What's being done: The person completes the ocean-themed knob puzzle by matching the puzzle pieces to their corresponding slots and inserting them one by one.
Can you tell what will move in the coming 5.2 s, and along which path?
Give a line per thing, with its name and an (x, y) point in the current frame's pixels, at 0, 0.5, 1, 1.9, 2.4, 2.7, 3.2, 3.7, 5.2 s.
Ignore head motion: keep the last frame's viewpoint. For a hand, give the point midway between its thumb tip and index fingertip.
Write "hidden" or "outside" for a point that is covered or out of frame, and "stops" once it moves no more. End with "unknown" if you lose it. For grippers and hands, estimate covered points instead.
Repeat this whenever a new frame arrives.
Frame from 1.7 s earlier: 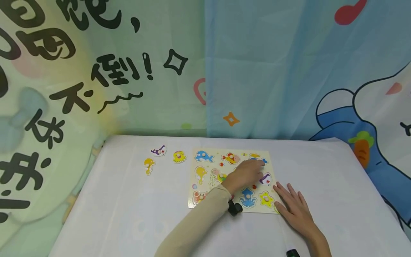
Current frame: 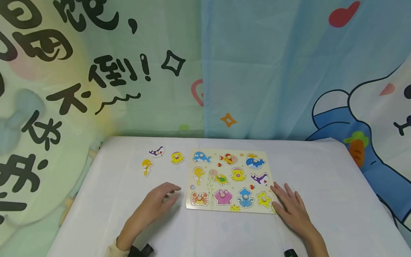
purple and white whale puzzle piece: (157, 152) (157, 152) (158, 151) (158, 151) (158, 152) (159, 151) (166, 149) (191, 156) (248, 176)
left hand: (189, 192) (170, 154) (169, 154) (169, 152) (169, 152) (169, 153) (176, 151) (199, 158) (251, 178)

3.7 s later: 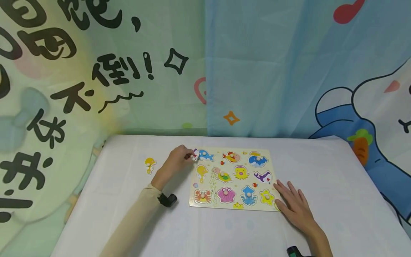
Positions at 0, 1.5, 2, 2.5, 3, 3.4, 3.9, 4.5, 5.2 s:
purple and white whale puzzle piece: (194, 154) (251, 174) (261, 175) (266, 177) (266, 178) (268, 176) (267, 176) (267, 177) (263, 177)
left hand: (201, 157) (253, 176) (265, 178) (272, 179) (272, 180) (274, 184) (274, 185) (275, 181) (292, 200)

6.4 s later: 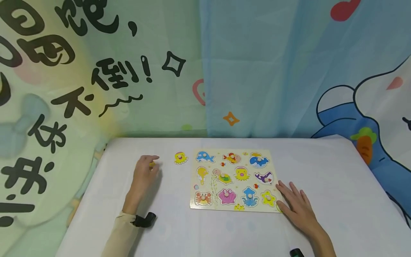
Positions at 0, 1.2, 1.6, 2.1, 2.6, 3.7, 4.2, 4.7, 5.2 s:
yellow seahorse puzzle piece: (152, 166) (151, 166) (151, 165) (151, 166) (151, 166) (198, 173) (203, 174) stops
left hand: (170, 161) (161, 167) (161, 168) (161, 168) (162, 167) (207, 173) (211, 174) stops

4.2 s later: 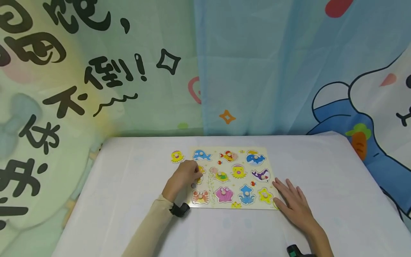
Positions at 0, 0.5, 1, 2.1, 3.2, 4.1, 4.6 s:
left hand: (208, 173) (209, 173) (208, 174) (196, 158) (187, 155) stops

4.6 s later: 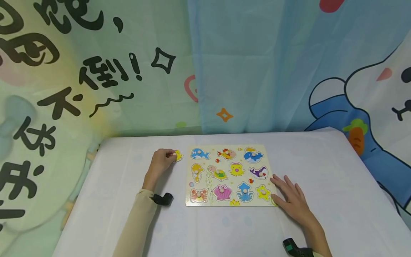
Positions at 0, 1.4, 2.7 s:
yellow octopus puzzle piece: (177, 156) (237, 168) (239, 169)
left hand: (185, 154) (241, 166) (245, 169)

